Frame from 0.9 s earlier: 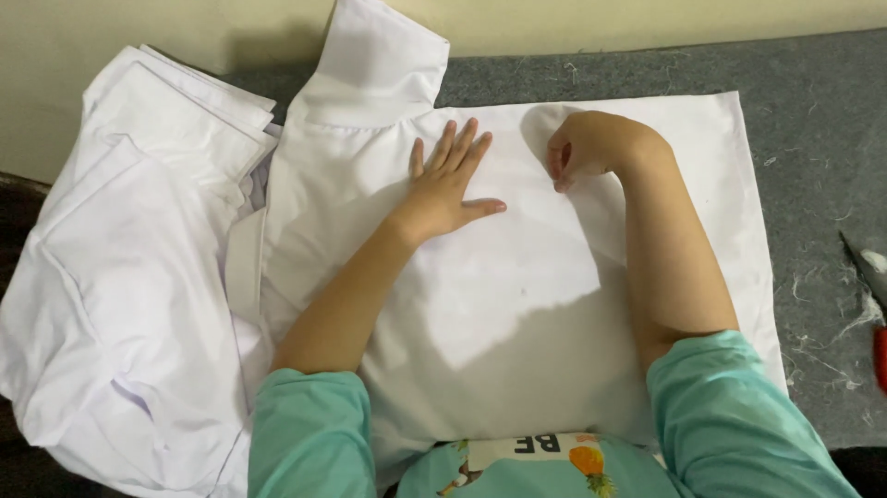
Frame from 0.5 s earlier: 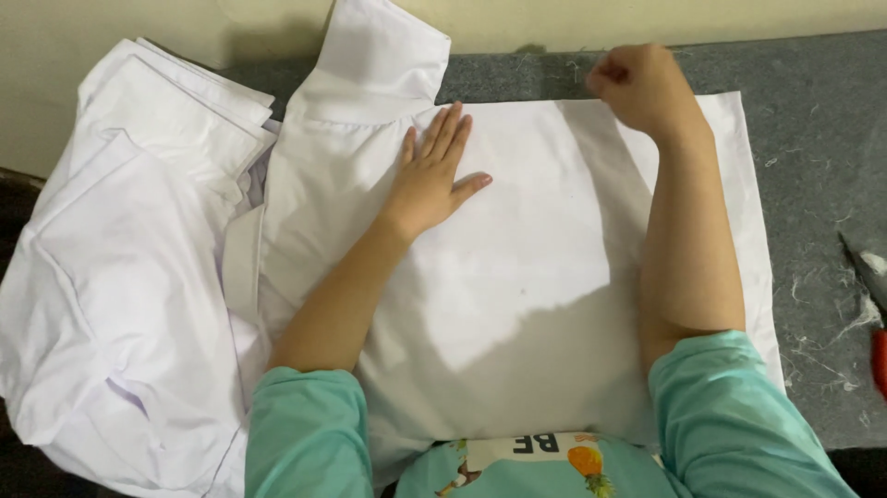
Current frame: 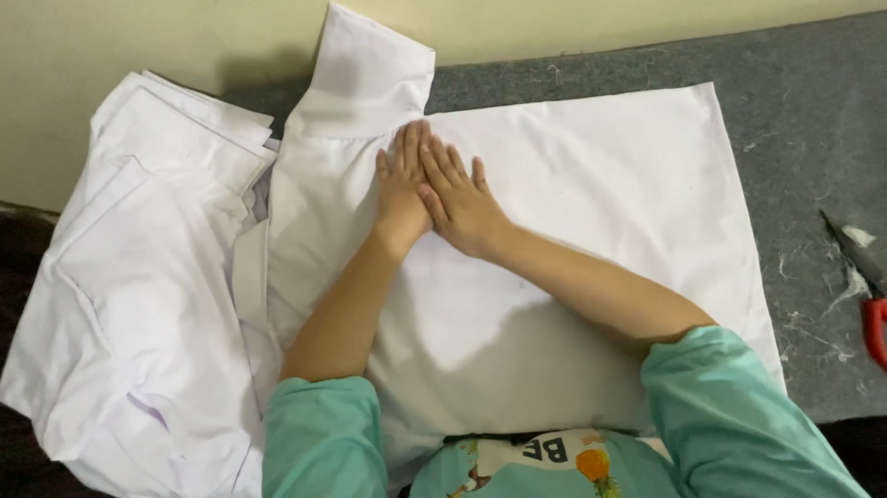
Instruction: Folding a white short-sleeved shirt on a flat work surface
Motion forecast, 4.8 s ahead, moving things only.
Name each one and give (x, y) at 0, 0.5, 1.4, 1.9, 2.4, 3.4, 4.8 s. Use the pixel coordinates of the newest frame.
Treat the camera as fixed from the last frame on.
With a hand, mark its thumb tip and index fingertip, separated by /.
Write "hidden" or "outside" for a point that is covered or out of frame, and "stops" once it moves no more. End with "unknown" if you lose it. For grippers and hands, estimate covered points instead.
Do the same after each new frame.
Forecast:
left hand: (441, 177)/(432, 134) (456, 168)/(430, 128) (393, 207)/(354, 173) (350, 209)/(329, 198) (352, 221)/(319, 197) (352, 225)/(321, 201) (378, 245)/(331, 214)
right hand: (434, 186)/(433, 136) (743, 121)/(787, 91) (625, 190)/(643, 152) (586, 194)/(628, 148) (499, 255)/(504, 215) (628, 251)/(638, 206) (721, 383)/(748, 326)

